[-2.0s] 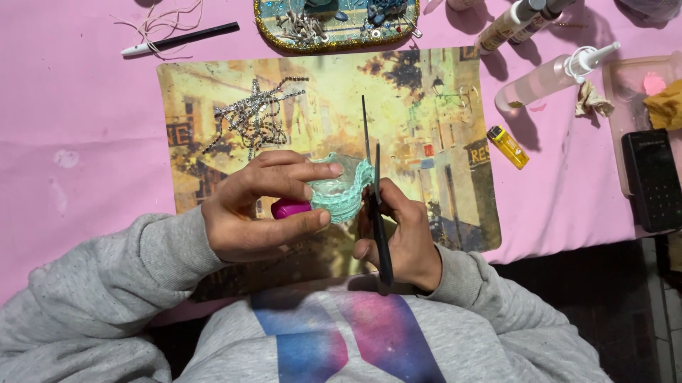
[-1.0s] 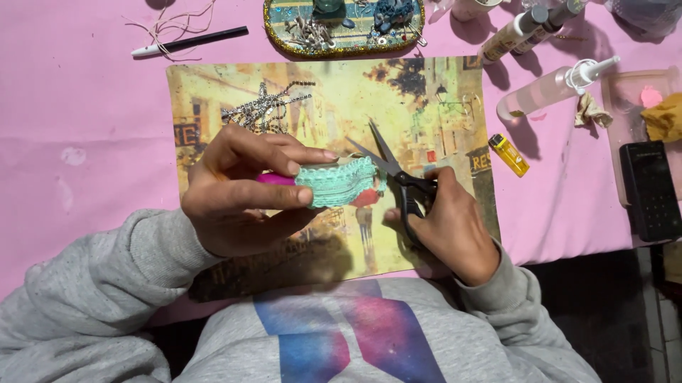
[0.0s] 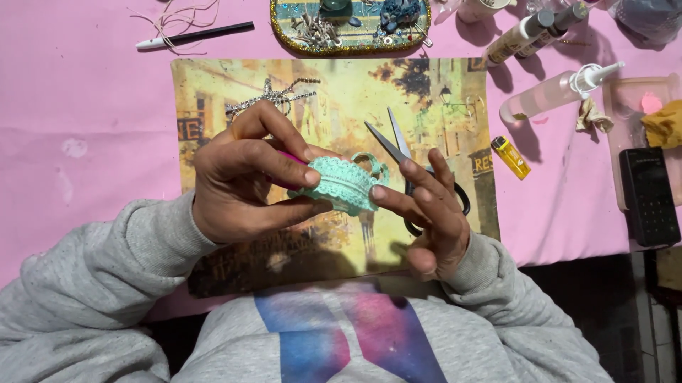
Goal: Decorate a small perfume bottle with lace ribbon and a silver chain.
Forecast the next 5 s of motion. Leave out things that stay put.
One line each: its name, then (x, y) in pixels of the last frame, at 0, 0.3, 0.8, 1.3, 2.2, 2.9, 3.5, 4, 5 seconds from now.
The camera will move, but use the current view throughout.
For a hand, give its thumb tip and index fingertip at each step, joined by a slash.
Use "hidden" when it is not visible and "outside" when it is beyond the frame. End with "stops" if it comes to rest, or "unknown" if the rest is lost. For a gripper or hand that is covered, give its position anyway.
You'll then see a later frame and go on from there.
small glass perfume bottle with magenta cap and mint lace: (335, 183) (335, 184) (339, 192) (331, 192) (329, 188) (326, 191) (325, 190) (328, 187) (326, 198)
left hand: (322, 209)/(311, 184) (322, 208)/(313, 181) (327, 215)/(327, 192) (333, 216)/(331, 191) (337, 205)/(337, 143) (331, 210)/(327, 122) (331, 201)/(327, 122) (332, 198)/(354, 171) (344, 211)/(327, 83)
right hand: (419, 259)/(423, 190) (424, 266)/(419, 187) (438, 271)/(418, 179) (509, 230)/(467, 149) (447, 239)/(400, 154) (402, 245)/(349, 179) (448, 166)/(401, 136) (355, 184)/(368, 141) (419, 211)/(357, 181)

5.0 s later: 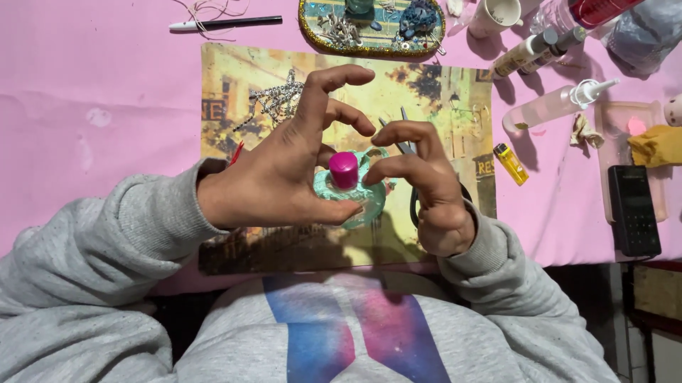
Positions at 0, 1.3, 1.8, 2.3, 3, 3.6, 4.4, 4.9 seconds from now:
small glass perfume bottle with magenta cap and mint lace: (346, 188) (339, 189) (342, 181) (351, 165) (348, 172) (357, 168) stops
left hand: (360, 203)/(362, 75) (346, 202)/(367, 80) (346, 192)/(356, 74) (352, 189)/(350, 110) (353, 195)/(340, 111) (365, 191)/(342, 103) (365, 198)/(349, 106) (363, 194)/(346, 101)
right hand: (442, 205)/(373, 176) (404, 158)/(400, 161) (344, 162)/(352, 140) (355, 154)/(367, 143) (365, 163)/(363, 134) (447, 174)/(408, 146) (429, 226)/(412, 182) (453, 194)/(421, 162)

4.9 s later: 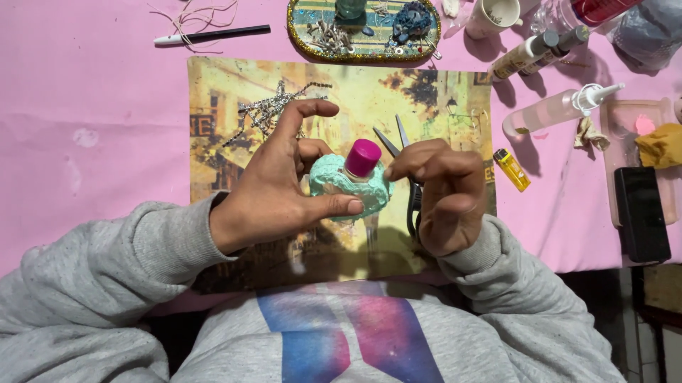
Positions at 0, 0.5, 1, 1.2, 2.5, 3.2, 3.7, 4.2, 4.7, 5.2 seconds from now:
small glass perfume bottle with magenta cap and mint lace: (352, 183) (349, 184) (352, 182) (349, 187) (314, 185) (349, 127) (347, 125) (351, 116) (355, 124) (355, 124)
left hand: (358, 208)/(338, 112) (357, 207)/(334, 110) (359, 207)/(333, 110) (358, 208)/(332, 109) (330, 157)/(304, 101) (352, 116)/(337, 56) (353, 130)/(331, 56) (335, 113)/(341, 54) (318, 97)/(287, 43) (272, 152)/(266, 162)
right hand: (450, 210)/(417, 174) (417, 226)/(398, 182) (444, 202)/(413, 171) (435, 197)/(404, 167) (440, 225)/(437, 221) (413, 218)/(411, 205) (425, 206)/(428, 194) (431, 204)/(431, 193) (440, 202)/(444, 195) (406, 190)/(403, 172)

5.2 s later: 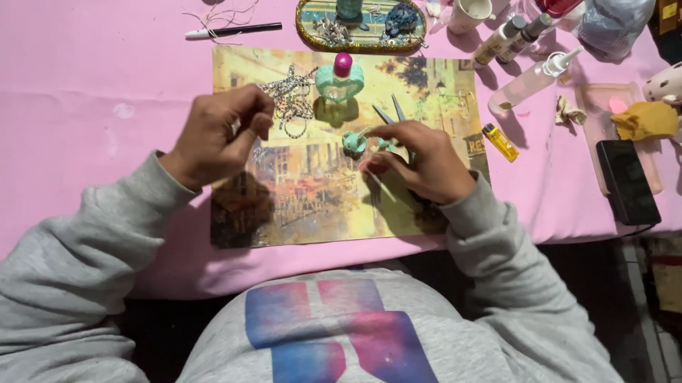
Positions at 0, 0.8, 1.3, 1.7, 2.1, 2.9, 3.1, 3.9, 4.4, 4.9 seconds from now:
loose piece of mint lace ribbon: (365, 144) (354, 123) stops
short silver rhinestone chain: hidden hidden hidden hidden hidden (327, 68) (334, 72) (340, 59) (339, 75) (337, 81)
left hand: (267, 110)/(263, 120) (325, 186)/(319, 180) (345, 187)/(367, 176) (367, 245)/(411, 220) (254, 114)/(253, 103) (327, 102)/(328, 91) (319, 102)/(326, 89) (293, 80)/(286, 85) (311, 122)/(298, 135) (310, 117)/(295, 136)
right hand: (383, 147)/(379, 130) (401, 94)/(401, 79) (364, 150)/(355, 117) (395, 197)/(369, 152) (377, 123)/(378, 103) (342, 118)/(333, 87) (353, 113)/(343, 110) (402, 85)/(396, 109) (399, 64)/(386, 64) (384, 81)/(392, 71)

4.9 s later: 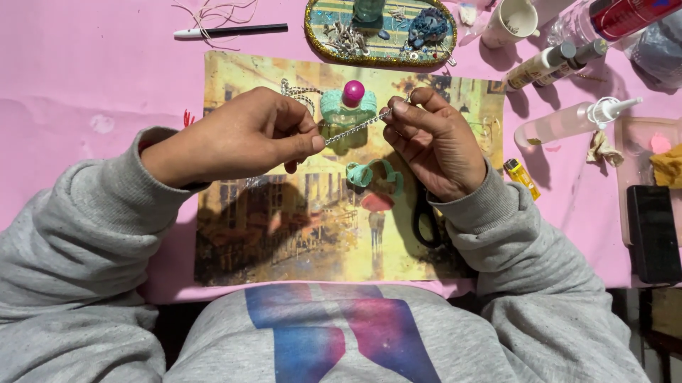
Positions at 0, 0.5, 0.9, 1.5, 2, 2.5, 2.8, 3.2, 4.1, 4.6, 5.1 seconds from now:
short silver rhinestone chain: (355, 129) (301, 148) (267, 185) (274, 186) stops
short silver rhinestone chain: hidden hidden hidden (281, 92) (362, 144) (362, 129) (336, 124) (328, 128) (292, 199) (284, 198) (284, 198)
long silver rhinestone chain: (298, 100) (298, 100) (298, 100) (298, 100) (298, 100) (298, 100) (298, 100) (298, 100) (298, 100) (298, 130) (300, 134)
left hand: (324, 146)/(306, 161) (244, 124)/(234, 131) (245, 131)/(247, 119) (286, 77)/(278, 75) (358, 150)/(357, 156) (323, 128)/(318, 138) (288, 106)/(289, 108) (274, 113)/(280, 103) (261, 178)/(263, 170) (307, 96)/(297, 91) (322, 112)/(318, 103)
right hand: (405, 105)/(414, 95) (371, 149)/(380, 136) (323, 236)/(317, 231) (328, 238)/(320, 228) (374, 145)/(370, 128) (407, 121)/(404, 109) (388, 142)/(383, 132) (378, 151)/(376, 139) (342, 221)/(331, 214) (348, 226)/(329, 217) (360, 170)/(353, 140)

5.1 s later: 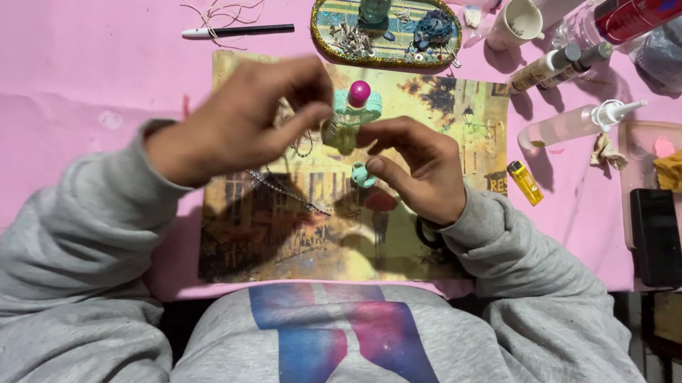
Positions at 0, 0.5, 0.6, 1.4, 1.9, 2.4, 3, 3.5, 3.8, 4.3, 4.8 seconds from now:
small glass perfume bottle with magenta cap and mint lace: (357, 103) (357, 103) (357, 103) (357, 103) (357, 103) (353, 101) (369, 130) (378, 168) stops
long silver rhinestone chain: (308, 130) (352, 135) (352, 126) (378, 162) (419, 162) (420, 163) (423, 170) (421, 180) (430, 178) (433, 169) (432, 168)
left hand: (328, 109)/(324, 100) (338, 136)/(346, 129) (330, 122)/(338, 121) (359, 158)/(363, 156) (340, 113)/(337, 115) (360, 139)/(356, 59) (373, 155)/(376, 90) (382, 192)/(383, 122) (384, 197)/(387, 126) (378, 199)/(399, 155) (386, 210)/(410, 178)
right hand: (365, 168)/(359, 138) (405, 148)/(396, 155) (426, 141)/(417, 151) (375, 175)/(359, 139) (406, 130)/(404, 133) (411, 110)/(412, 111) (421, 146)/(412, 142) (414, 187)/(417, 183) (408, 190)/(414, 185) (407, 182)/(417, 176) (407, 181)/(416, 176)

